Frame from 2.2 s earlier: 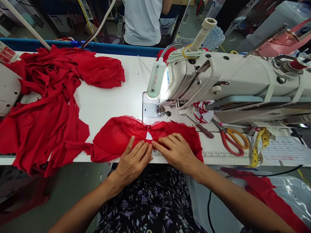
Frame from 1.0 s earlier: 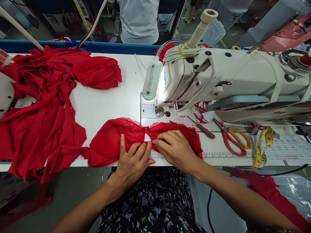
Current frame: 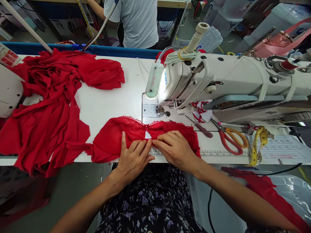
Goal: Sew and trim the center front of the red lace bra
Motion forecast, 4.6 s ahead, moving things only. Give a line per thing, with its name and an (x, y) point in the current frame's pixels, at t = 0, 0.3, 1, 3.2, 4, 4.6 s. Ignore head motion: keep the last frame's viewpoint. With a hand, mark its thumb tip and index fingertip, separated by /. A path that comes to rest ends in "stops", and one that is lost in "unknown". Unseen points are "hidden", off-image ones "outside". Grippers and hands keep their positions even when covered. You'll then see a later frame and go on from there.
red lace bra: (145, 134) (145, 134) (145, 134) (135, 130) (136, 134) (134, 130)
left hand: (154, 154)/(153, 140) (152, 154)/(153, 141) (152, 153)/(153, 140) (123, 115)/(130, 115) (154, 111)/(152, 115) (155, 121)/(157, 117)
right hand: (159, 144)/(154, 142) (160, 141)/(155, 137) (160, 143)/(154, 135) (168, 128)/(155, 125) (156, 123)/(160, 128) (158, 123)/(156, 118)

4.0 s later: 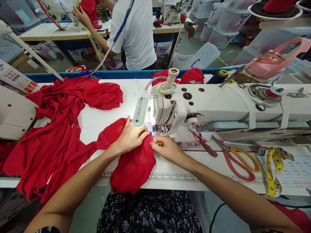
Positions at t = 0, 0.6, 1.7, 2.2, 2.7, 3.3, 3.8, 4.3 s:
red lace bra: (130, 155) (128, 151) (131, 148) (131, 148) (129, 149) (130, 149) (131, 147) (131, 146)
awl with reddish-brown handle: (207, 148) (207, 148) (207, 148) (207, 148) (204, 146) (195, 150) (170, 142) (167, 145)
left hand: (148, 132)/(147, 134) (149, 142)/(152, 138) (150, 141)/(153, 137) (150, 139)/(153, 134) (148, 145)/(151, 144) (148, 146)/(154, 144) stops
right hand: (151, 144)/(156, 149) (153, 144)/(152, 138) (161, 141)/(154, 134) (159, 141)/(154, 135) (208, 147)/(210, 142) (200, 157)/(196, 149) (175, 146)/(168, 138) (173, 149)/(166, 142)

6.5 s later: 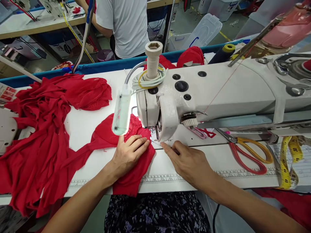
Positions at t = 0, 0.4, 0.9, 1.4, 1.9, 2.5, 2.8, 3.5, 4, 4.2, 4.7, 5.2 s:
awl with reddish-brown handle: (170, 148) (172, 149) (169, 147) (168, 147) (169, 147) (168, 148) (170, 147) (169, 146) (168, 144) (170, 143) stops
left hand: (141, 145)/(150, 143) (143, 145)/(149, 143) (151, 140)/(147, 143) (146, 138)/(147, 144) (146, 138)/(146, 145) (144, 140)/(145, 144) (144, 139)/(145, 144) (146, 138)/(146, 144) (143, 148)/(149, 144) stops
right hand: (177, 151)/(163, 143) (178, 151)/(165, 144) (178, 152)/(163, 142) (180, 153)/(163, 143) (178, 151)/(163, 141) (177, 152)/(160, 141) (179, 152)/(163, 141) (180, 151)/(165, 144) (178, 148)/(162, 140) (179, 146)/(161, 140) (179, 145)/(161, 139) (178, 145)/(170, 142)

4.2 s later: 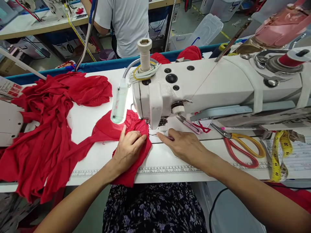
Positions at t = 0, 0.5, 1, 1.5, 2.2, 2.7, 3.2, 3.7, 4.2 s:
red lace bra: (123, 144) (123, 144) (123, 144) (125, 145) (124, 142) (123, 138) (120, 139) (122, 137) (124, 140)
awl with reddish-brown handle: (167, 137) (167, 136) (167, 136) (159, 142) (157, 143) (159, 142) (157, 143) (156, 140) (158, 140)
left hand: (140, 141)/(146, 137) (141, 142)/(147, 136) (141, 142)/(148, 137) (142, 141)/(149, 135) (141, 138)/(149, 132) (139, 130)/(147, 126) (151, 135)/(139, 138) (144, 139)/(140, 141) (145, 138)/(149, 139)
right hand: (175, 140)/(159, 134) (176, 139)/(159, 134) (174, 138)/(166, 136) (159, 139)/(149, 134) (157, 139)/(151, 133) (160, 137)/(160, 141) (158, 139)/(154, 138) (157, 137)/(152, 133) (162, 138)/(156, 136)

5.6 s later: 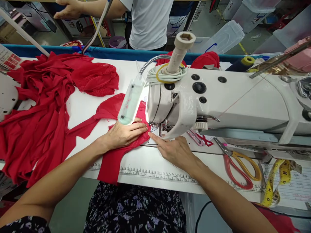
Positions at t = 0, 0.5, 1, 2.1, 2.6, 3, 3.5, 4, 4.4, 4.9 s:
red lace bra: (120, 134) (121, 136) (110, 140) (139, 150) (138, 147) (138, 146) (134, 147) (134, 147) (135, 145) (135, 144)
awl with reddish-brown handle: (155, 145) (155, 147) hidden hidden hidden (196, 164) stops
left hand: (138, 134)/(146, 130) (141, 128)/(147, 125) (127, 147)/(133, 138) (142, 175)/(145, 159) (141, 178)/(146, 160) (139, 179)/(145, 159) (140, 180)/(139, 159) (135, 165)/(137, 161) (133, 155)/(134, 134) (134, 156)/(133, 132)
right hand: (161, 142)/(150, 134) (160, 140)/(154, 133) (179, 142)/(176, 132) (156, 162)/(148, 156) (151, 153)/(146, 144) (148, 156)/(149, 140) (143, 149)/(133, 143) (137, 156)/(132, 137) (138, 159)/(136, 133) (137, 159)/(136, 133)

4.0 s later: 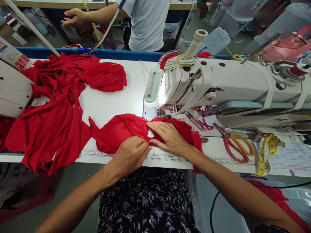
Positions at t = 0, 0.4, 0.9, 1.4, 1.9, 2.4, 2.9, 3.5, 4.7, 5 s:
awl with reddish-brown handle: (204, 140) (204, 140) (204, 140) (204, 140) (206, 140) hidden hidden (151, 128) (156, 140) (155, 140)
left hand: (151, 148)/(151, 146) (147, 141)/(146, 123) (147, 142)/(145, 121) (150, 158)/(153, 145) (153, 167)/(152, 149) (144, 146)/(150, 142) (149, 156)/(148, 145) (151, 158)/(149, 144) (144, 141)/(151, 131) (145, 142)/(150, 130)
right hand: (151, 141)/(146, 125) (151, 144)/(149, 120) (151, 144)/(149, 121) (208, 146)/(202, 134) (219, 147)/(206, 138) (166, 136)/(157, 134) (146, 126)/(146, 127) (153, 124)/(148, 123) (153, 139)/(150, 126) (153, 139)/(150, 125)

